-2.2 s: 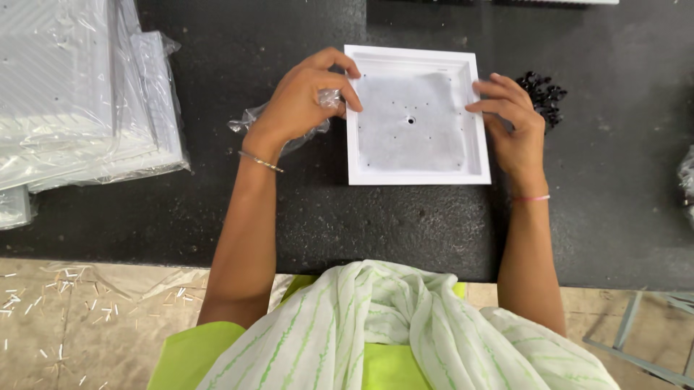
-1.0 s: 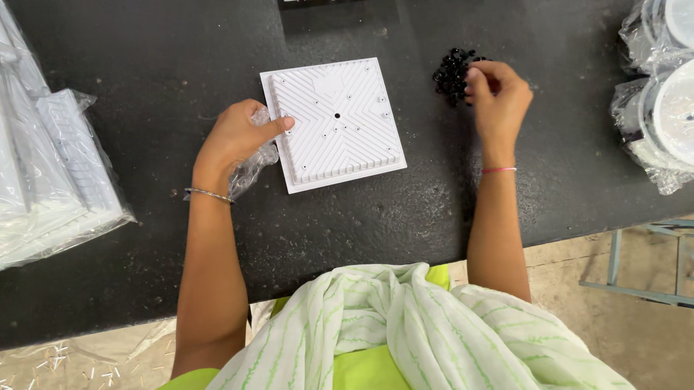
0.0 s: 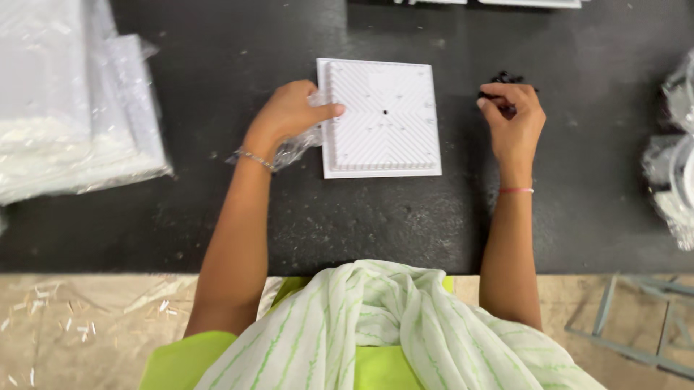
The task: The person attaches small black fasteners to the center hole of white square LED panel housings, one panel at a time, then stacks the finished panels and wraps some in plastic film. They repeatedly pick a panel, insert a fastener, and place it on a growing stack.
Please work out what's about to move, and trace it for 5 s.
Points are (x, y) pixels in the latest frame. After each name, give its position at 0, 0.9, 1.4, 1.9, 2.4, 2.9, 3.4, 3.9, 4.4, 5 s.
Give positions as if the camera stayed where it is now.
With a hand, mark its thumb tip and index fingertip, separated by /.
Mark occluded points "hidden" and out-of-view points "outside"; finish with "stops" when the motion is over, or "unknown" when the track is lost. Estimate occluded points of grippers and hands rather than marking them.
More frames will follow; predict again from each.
white square panel housing: (381, 117) (374, 116) (373, 116) (371, 115) (370, 112) (384, 105) (382, 75) outside outside outside
crumpled clear plastic bag: (291, 143) (297, 138) (297, 137) (294, 138) (291, 137) (285, 140) (261, 122) (249, 99) (241, 96) (241, 99)
small black fastener: (483, 95) (390, 109) (388, 109) (388, 108) (386, 108) (399, 105) (383, 101) outside outside outside
left hand: (339, 112)/(315, 105) (338, 113)/(320, 110) (338, 112)/(318, 106) (337, 110)/(317, 106) (333, 109)/(314, 104) (338, 106)/(316, 83) (314, 89)/(297, 42) (263, 49)/(233, 11) (254, 44)/(229, 14) (256, 43)/(235, 19)
right hand: (480, 102)/(483, 89) (383, 119)/(373, 105) (383, 118)/(369, 106) (390, 116)/(378, 107) (412, 124)/(377, 114) (450, 113)/(445, 91) (435, 123)/(435, 101) outside outside outside

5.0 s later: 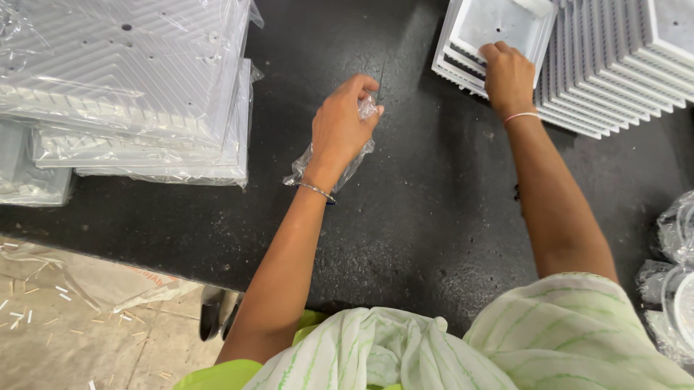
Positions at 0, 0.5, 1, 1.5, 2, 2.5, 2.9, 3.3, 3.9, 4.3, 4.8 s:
white square panel housing: (501, 26) (500, 33) (495, 38) (494, 55) stops
crumpled clear plastic bag: (349, 149) (348, 151) (347, 152) (360, 146) (439, 181) (25, 318) (102, 273) hidden hidden hidden hidden
small black fastener: (499, 29) (497, 36) (492, 44) (500, 49) stops
left hand: (381, 110)/(372, 88) (379, 112)/(371, 91) (379, 114)/(370, 95) (377, 94)/(375, 87) (452, 188)/(448, 158) outside (116, 263)/(82, 265) (11, 305)/outside (236, 167)/(222, 110) (256, 152)/(260, 150) (216, 193)/(193, 182)
right hand: (492, 57)/(482, 54) (480, 74)/(485, 61) (481, 82)/(484, 66) (411, 154)/(432, 105) (446, 186)/(450, 176) (408, 218)/(401, 211) (404, 208)/(399, 203) (399, 210)/(393, 204) (394, 215)/(388, 210) stops

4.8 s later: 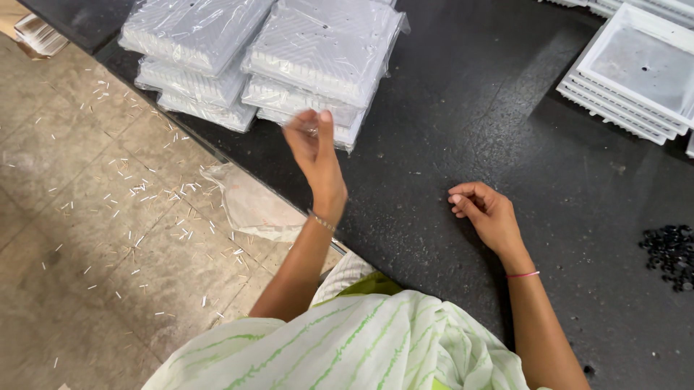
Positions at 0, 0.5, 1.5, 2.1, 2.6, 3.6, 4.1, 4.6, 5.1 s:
white square panel housing: (323, 41) (321, 36) (380, 31) (500, 115) (527, 119) (517, 114) (529, 111) (585, 175) (611, 186)
white square panel housing: hidden hidden hidden hidden hidden hidden hidden (553, 151) (560, 165)
clear plastic bag: (325, 41) (323, 36) (381, 33) (498, 117) (527, 122) (518, 119) (529, 111) (577, 163) (590, 178)
left hand: (322, 114)/(312, 109) (349, 86)/(356, 69) (362, 101)/(364, 78) (449, 169)/(457, 134) (473, 154)/(481, 143) (464, 150)/(475, 142) (481, 173)/(473, 126) (507, 222)/(511, 151) (582, 171)/(602, 130)
right hand: (457, 197)/(453, 193) (456, 196)/(452, 193) (470, 183)/(462, 173) (561, 177)/(566, 179) (560, 179)/(564, 172) (526, 179)/(521, 182) (594, 171)/(626, 157) (562, 183)/(639, 149) (585, 189)/(624, 147)

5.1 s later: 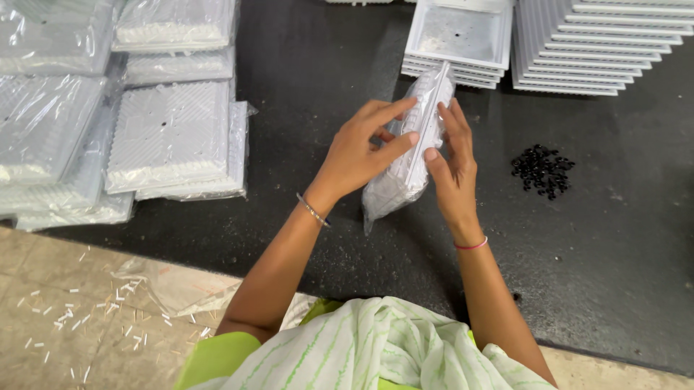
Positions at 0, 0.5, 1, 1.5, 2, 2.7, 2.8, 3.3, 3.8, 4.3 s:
white square panel housing: (425, 146) (452, 153) (439, 139) (404, 153) hidden hidden hidden hidden hidden (426, 208)
white square panel housing: (401, 141) (422, 153) (400, 142) (371, 149) (382, 154) (391, 158) (392, 159) (390, 162) (385, 161) (426, 155)
clear plastic bag: (410, 146) (424, 155) (416, 146) (379, 147) (403, 157) (407, 158) (407, 159) (409, 163) (399, 159) (335, 138)
left hand: (414, 140)/(414, 102) (437, 139)/(430, 123) (392, 112)/(373, 88) (374, 123)/(355, 100) (379, 123)/(360, 103) (417, 128)/(399, 111) (418, 128)/(401, 110) (425, 143)/(414, 120) (331, 133)/(331, 134) (275, 115)/(275, 116)
right hand: (428, 152)/(441, 108) (460, 135)/(459, 132) (463, 138)/(459, 131) (423, 146)/(429, 130) (476, 135)/(475, 139) (443, 160)/(433, 148) (438, 155)/(426, 145) (481, 165)/(464, 163) (439, 168)/(435, 163) (481, 158)/(473, 152)

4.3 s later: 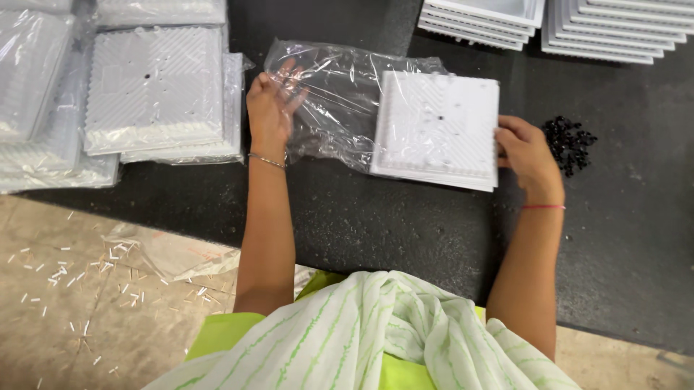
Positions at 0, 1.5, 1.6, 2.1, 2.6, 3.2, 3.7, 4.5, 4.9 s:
white square panel housing: (434, 182) (459, 137) (459, 138) (434, 148) (419, 149) hidden hidden hidden hidden
white square panel housing: (438, 126) (460, 117) (461, 118) (440, 131) (425, 137) (409, 132) stops
clear plastic bag: (342, 103) (88, 247) (105, 250) hidden hidden hidden hidden hidden hidden
left hand: (276, 73)/(276, 75) (86, 265)/(92, 270) (109, 251)/(116, 261) (126, 238)/(122, 241) (292, 143)/(285, 128) (355, 100)/(357, 86) stops
right hand: (497, 131)/(489, 124) (511, 116)/(501, 117) (510, 116)/(503, 116) (494, 130)/(486, 128) (484, 136)/(477, 134) (469, 141)/(465, 137) (564, 138)/(565, 129) (518, 139)/(525, 128) (514, 158)/(520, 142)

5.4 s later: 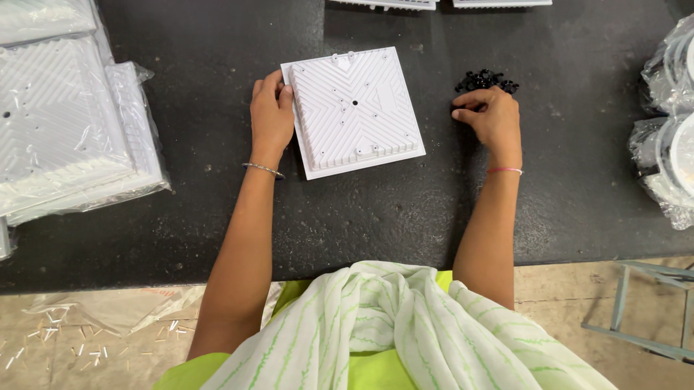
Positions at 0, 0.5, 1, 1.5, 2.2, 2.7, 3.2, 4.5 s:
small black fastener: hidden hidden hidden (451, 110) (448, 109) (373, 97) (354, 102) (356, 101)
right hand: (457, 116)/(461, 98) (467, 102)/(470, 91) (455, 112)/(457, 99) (459, 115)/(459, 100) (453, 115)/(456, 101) (379, 104)/(374, 88) (363, 106)/(351, 92) (389, 110)/(357, 105)

